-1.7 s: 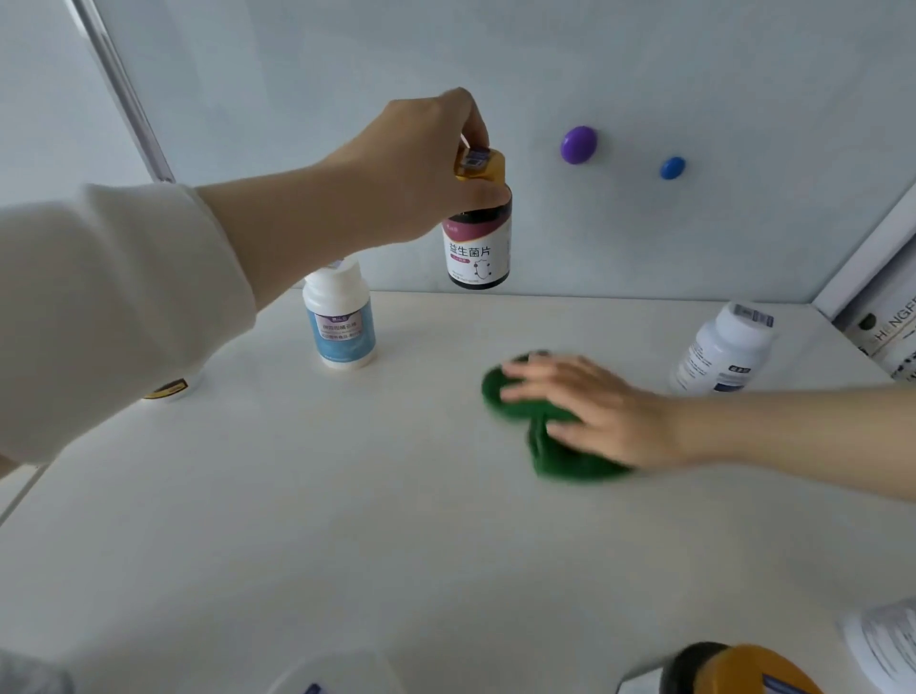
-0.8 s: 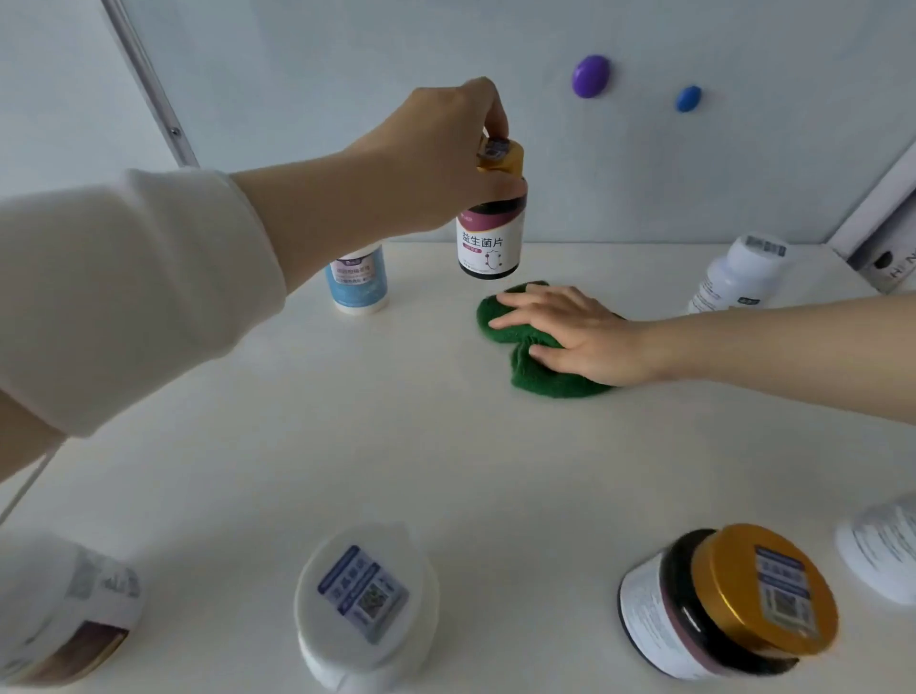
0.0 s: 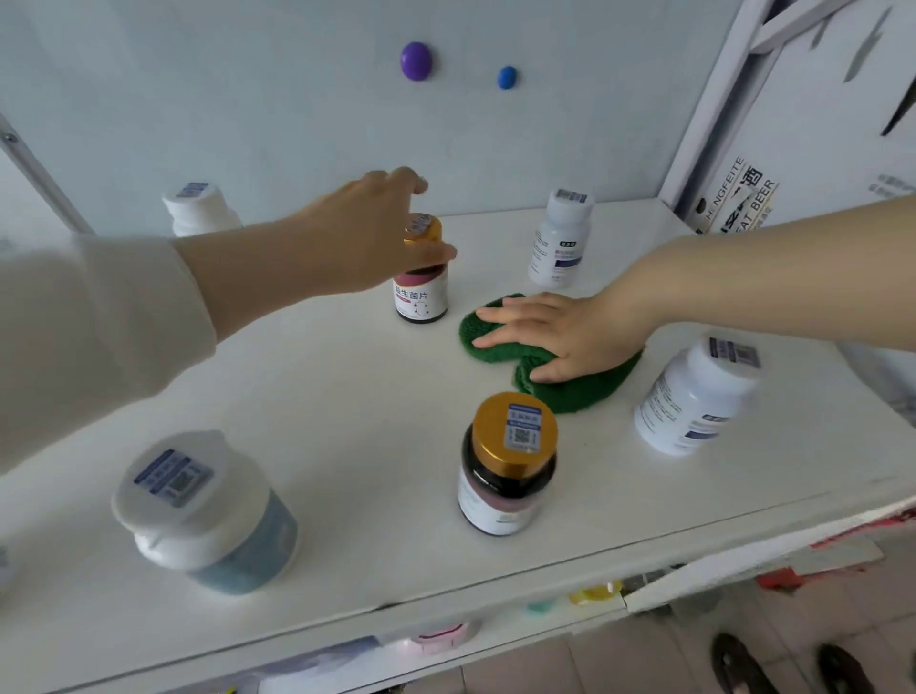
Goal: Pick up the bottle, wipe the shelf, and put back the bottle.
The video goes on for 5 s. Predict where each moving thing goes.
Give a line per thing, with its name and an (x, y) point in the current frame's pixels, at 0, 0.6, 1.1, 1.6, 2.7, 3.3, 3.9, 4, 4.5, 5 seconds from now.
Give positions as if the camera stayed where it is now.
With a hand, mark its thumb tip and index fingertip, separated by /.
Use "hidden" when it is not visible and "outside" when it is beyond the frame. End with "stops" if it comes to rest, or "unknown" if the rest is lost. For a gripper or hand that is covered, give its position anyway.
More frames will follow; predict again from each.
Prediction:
green rag: (541, 358) (516, 371) (573, 550) (576, 475) outside (693, 332) (679, 347) (648, 382) (771, 372) (771, 454)
dark bottle with gold cap: (507, 467) (456, 437) (416, 427) (409, 430) (455, 462) stops
white bottle with navy-striped label: (696, 393) (696, 393) (696, 393) (696, 393) (696, 393) (674, 275) (623, 255) (625, 265) (680, 305) (719, 291)
left hand: (458, 244)/(428, 184) (533, 426)/(509, 348) (475, 401)/(458, 297) (466, 418)/(438, 306) (632, 418)/(590, 280) (763, 209)/(731, 174) (717, 189)/(677, 142) (722, 196)/(679, 153) (796, 252)/(742, 212) (845, 223)/(793, 194)
right hand: (525, 373)/(470, 337) (490, 369)/(468, 326) (501, 568)/(488, 513) (547, 440)/(538, 397) outside (663, 292)/(649, 270) (645, 323)/(620, 300) (606, 366)/(578, 333) (746, 331)/(723, 305) (732, 415)/(682, 378)

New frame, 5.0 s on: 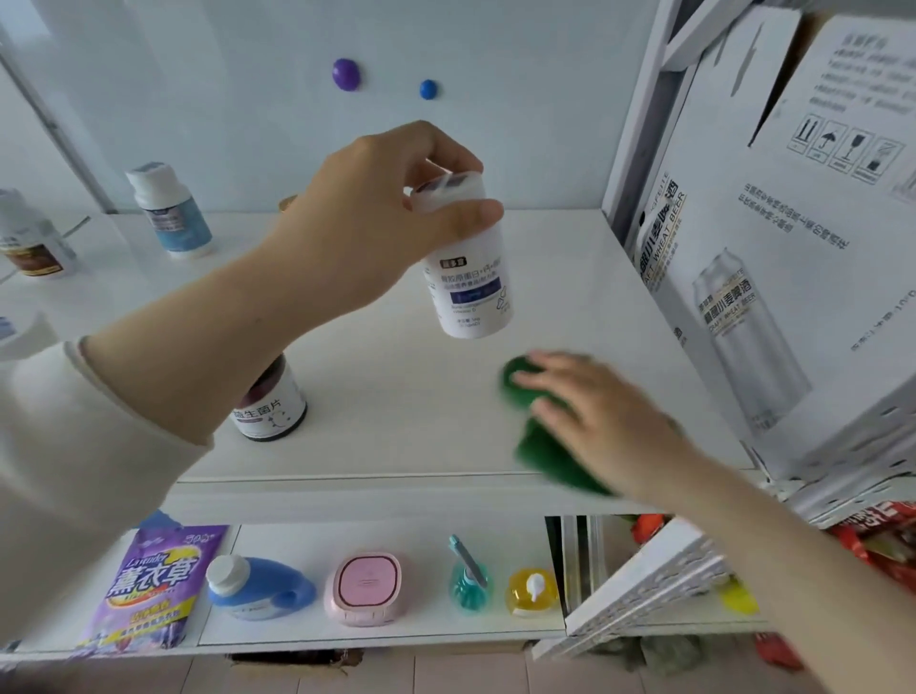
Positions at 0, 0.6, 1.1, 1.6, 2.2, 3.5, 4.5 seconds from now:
green rag: (564, 432) (505, 449) (419, 438) (568, 338) (477, 309) (574, 242) (425, 313)
white bottle with navy-striped label: (464, 259) (405, 247) (391, 260) (457, 364) stops
white bottle with navy-striped label: (455, 229) (455, 229) (455, 229) (455, 229) (449, 218) (440, 131) (451, 119)
left hand: (503, 195)/(489, 173) (443, 191)/(429, 160) (426, 208)/(406, 170) (508, 354)/(500, 298) (472, 197)/(478, 177) (467, 109)/(473, 83) (481, 95)/(492, 64)
right hand: (524, 388)/(504, 355) (452, 416)/(419, 384) (354, 432)/(324, 403) (533, 301)/(521, 284) (446, 303)/(415, 297) (556, 212)/(560, 211) (389, 296)/(378, 280)

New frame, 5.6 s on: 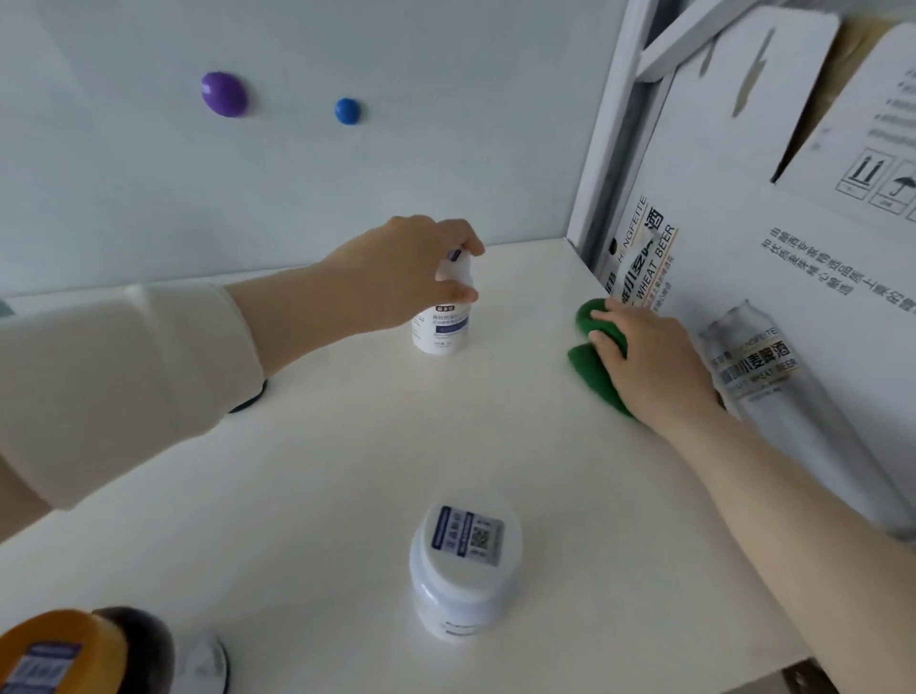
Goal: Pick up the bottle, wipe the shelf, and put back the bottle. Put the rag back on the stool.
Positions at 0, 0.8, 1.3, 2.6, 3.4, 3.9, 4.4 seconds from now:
green rag: (615, 361) (594, 498) (605, 507) outside outside hidden hidden
white bottle with navy-striped label: (464, 568) (464, 568) (295, 623) (572, 634) outside hidden hidden
left hand: (476, 288)/(481, 251) (680, 621)/(589, 461) (377, 585)/(337, 394) (654, 590)/(606, 479) outside unknown
right hand: (592, 327)/(589, 306) (537, 468)/(521, 417) (552, 477)/(544, 425) outside outside unknown

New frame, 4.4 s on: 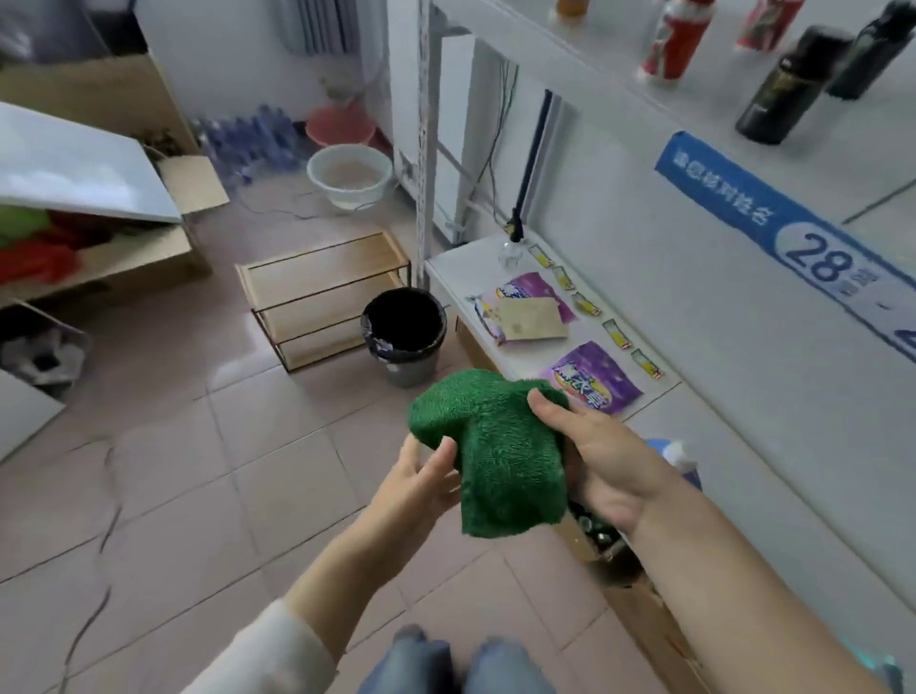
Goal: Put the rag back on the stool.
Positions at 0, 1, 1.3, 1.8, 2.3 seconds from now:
green rag: (495, 449) (356, 203) (363, 219) (379, 252) (379, 253)
left hand: (465, 436)/(462, 410) (342, 196)/(334, 195) (344, 218)/(341, 218) (364, 255)/(361, 253) (362, 253)/(357, 251)
right hand: (521, 397)/(499, 394) (369, 194)/(375, 193) (375, 212)/(387, 205) (388, 244)/(398, 242) (390, 246)/(397, 237)

